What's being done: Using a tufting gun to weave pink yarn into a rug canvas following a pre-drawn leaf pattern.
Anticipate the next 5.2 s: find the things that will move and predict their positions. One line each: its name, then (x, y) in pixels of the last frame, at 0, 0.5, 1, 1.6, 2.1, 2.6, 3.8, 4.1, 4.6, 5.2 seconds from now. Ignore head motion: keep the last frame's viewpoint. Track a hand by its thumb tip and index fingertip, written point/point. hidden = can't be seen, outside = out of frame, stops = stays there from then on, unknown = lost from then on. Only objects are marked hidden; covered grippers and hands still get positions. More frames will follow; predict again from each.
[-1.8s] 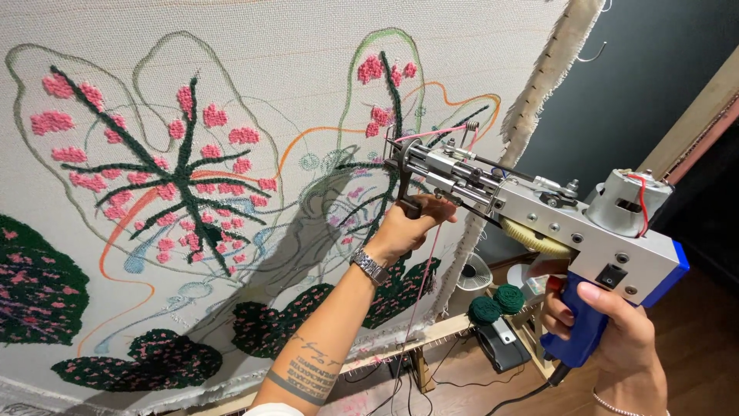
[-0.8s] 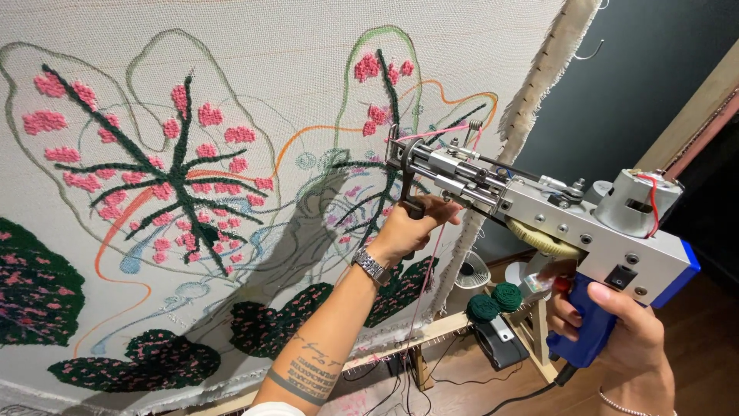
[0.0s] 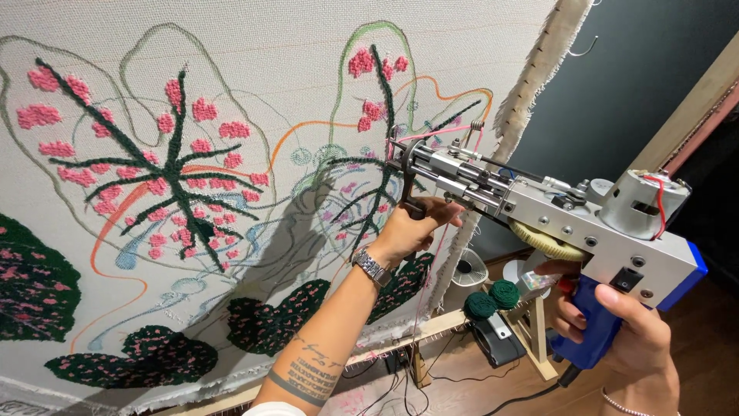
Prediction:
silver and blue tufting gun: (568, 226) (583, 242) (580, 259) (593, 263) (584, 263) (582, 264) (576, 257) (569, 255) (558, 231) (550, 206)
pink yarn strand: (440, 131) (450, 147) (449, 168) (448, 174) (445, 176) (443, 178) (445, 174) (441, 173) (439, 141) (437, 116)
left hand: (455, 209)/(457, 216) (415, 192)/(422, 182) (401, 187)/(407, 185) (378, 191)/(388, 180) (380, 187)/(397, 179) (389, 192)/(394, 192) (468, 256)/(474, 259) (466, 256)/(458, 260) (449, 221)/(449, 210) (457, 194)/(439, 177)
right hand: (607, 294)/(580, 266) (634, 309)/(598, 272) (635, 329)/(603, 289) (650, 336)/(609, 283) (643, 335)/(600, 285) (640, 336)/(598, 296) (640, 323)/(602, 288) (631, 324)/(595, 287) (580, 298)/(577, 285) (562, 264)/(568, 258)

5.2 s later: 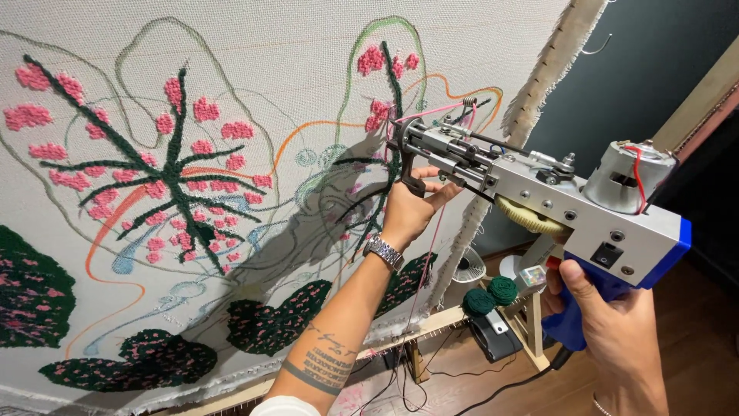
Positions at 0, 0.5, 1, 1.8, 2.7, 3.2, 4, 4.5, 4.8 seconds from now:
silver and blue tufting gun: (552, 203) (535, 195) (506, 197) (517, 189) (560, 211) (583, 214) (594, 226) (569, 224) (547, 241)
pink yarn strand: (436, 110) (428, 105) (421, 98) (426, 89) (446, 107) (457, 103) (478, 116) (450, 124) (417, 148)
left hand: (456, 190)/(438, 172) (448, 183)/(431, 172) (425, 174)/(426, 170) (438, 169)/(427, 159) (465, 191)/(460, 178) (469, 193)/(463, 173) (375, 120)/(371, 118) (429, 201)/(422, 193) (463, 227)/(463, 214)
right hand: (565, 263)/(570, 257) (550, 248)/(550, 244) (509, 252)/(502, 246) (527, 246)/(526, 241) (574, 276)/(572, 263) (598, 286)/(584, 261) (606, 301)/(599, 281) (591, 299)/(585, 278) (569, 305)/(558, 288)

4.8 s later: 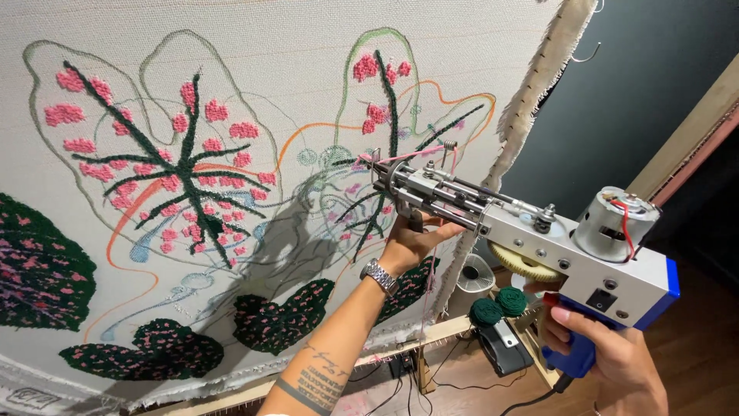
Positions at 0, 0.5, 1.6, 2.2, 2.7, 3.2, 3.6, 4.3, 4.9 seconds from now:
silver and blue tufting gun: (543, 246) (548, 234) (537, 195) (506, 195) (511, 200) (507, 210) (516, 210) (549, 224) (517, 207)
pink yarn strand: (418, 153) (423, 150) (434, 111) (427, 105) (430, 102) (427, 109) (429, 110) (443, 128) (432, 109)
left hand: (462, 230)/(462, 218) (451, 229)/(452, 225) (444, 191)/(447, 197) (443, 187)/(438, 188) (444, 187)/(438, 184) (439, 192)/(435, 189) (442, 196)/(436, 191) (458, 215)/(456, 210) (450, 195)/(447, 196)
right hand: (561, 310)/(553, 294) (569, 306)/(558, 285) (550, 261)/(539, 238) (510, 260)/(505, 250) (514, 260)/(516, 246) (510, 273)/(512, 262) (516, 273)/(515, 260) (566, 297)/(565, 281) (526, 274)/(522, 255)

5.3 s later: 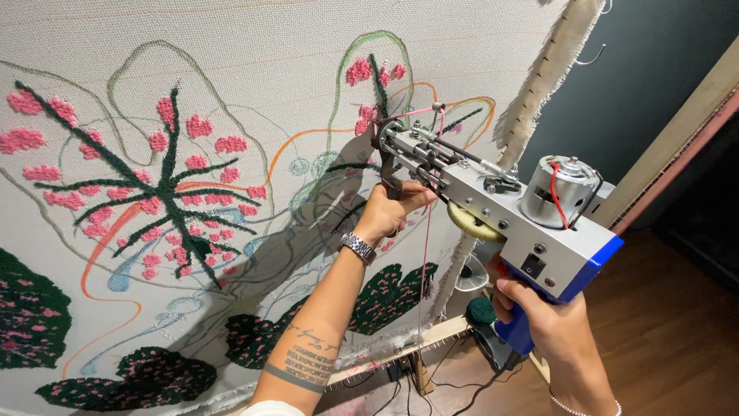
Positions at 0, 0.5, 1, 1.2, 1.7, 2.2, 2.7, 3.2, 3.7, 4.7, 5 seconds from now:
silver and blue tufting gun: (494, 213) (491, 218) (475, 220) (482, 219) (482, 217) (494, 215) (510, 219) (550, 224) (559, 233) (530, 231) (529, 215)
pink yarn strand: (416, 111) (412, 114) (402, 113) (411, 116) (410, 113) (415, 108) (419, 113) (443, 112) (447, 113) (418, 137) (420, 129)
left hand: (432, 197)/(426, 197) (430, 197)/(425, 197) (411, 193)/(412, 192) (415, 194)/(413, 197) (415, 190)/(413, 194) (422, 187)/(417, 191) (415, 197)/(423, 185) (438, 208)/(450, 195) (367, 134)/(380, 132) (437, 215)/(438, 217) (442, 206)/(446, 207)
right hand: (504, 282)/(506, 265) (502, 285)/(503, 269) (476, 280)/(482, 266) (481, 279)/(477, 267) (485, 282)/(486, 270) (494, 279)/(495, 264) (513, 285)/(516, 271) (557, 301)/(544, 273) (570, 308)/(563, 275) (552, 302)/(535, 279) (546, 290)/(534, 274)

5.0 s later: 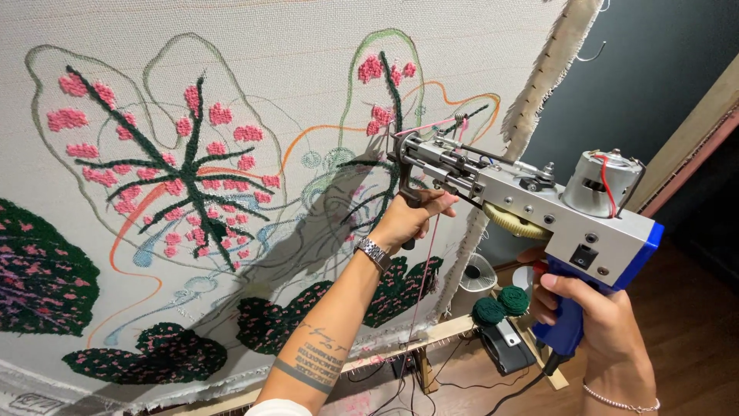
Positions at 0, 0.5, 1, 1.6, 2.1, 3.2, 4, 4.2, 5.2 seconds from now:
silver and blue tufting gun: (533, 208) (533, 204) (517, 196) (500, 202) (505, 203) (540, 231) (550, 232) (550, 230) (586, 235)
pink yarn strand: (430, 125) (435, 117) (427, 110) (425, 108) (430, 107) (437, 129) (444, 131) (443, 130) (472, 126)
left hand: (449, 199)/(453, 201) (453, 198)/(451, 208) (446, 188)/(443, 192) (438, 184)/(437, 189) (441, 183)/(445, 185) (446, 204)/(450, 203) (460, 211)/(461, 209) (460, 210)/(460, 210) (374, 137)/(400, 140)
right hand: (548, 279)/(537, 265) (548, 274)/(546, 260) (529, 264)/(529, 251) (505, 269)/(505, 251) (510, 270)/(510, 250) (559, 301)/(551, 279) (570, 306)/(560, 281) (571, 306)/(562, 289) (607, 319)/(608, 303)

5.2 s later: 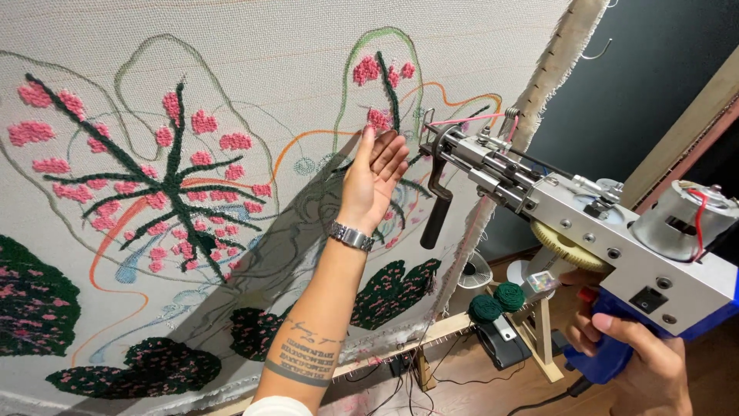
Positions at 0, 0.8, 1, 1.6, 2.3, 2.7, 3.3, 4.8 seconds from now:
silver and blue tufting gun: (587, 231) (559, 225) (565, 225) (553, 220) (511, 207) (501, 206) (510, 205) (508, 196)
pink yarn strand: (469, 119) (445, 120) (452, 118) (440, 119) (425, 110) (420, 106) (429, 98) (424, 84)
left hand: (367, 133)/(394, 135) (384, 146)/(394, 147) (382, 128)/(392, 126) (398, 181)/(403, 180) (445, 193)/(439, 188) (434, 188)/(430, 182) (436, 184)/(434, 177) (436, 173)/(426, 162)
right hand: (609, 317)/(609, 300) (583, 306)/(574, 281) (590, 307)/(582, 279) (583, 305)/(570, 273) (528, 285)/(518, 257) (510, 275)/(503, 259) (525, 277)/(520, 253) (523, 273)/(517, 250)

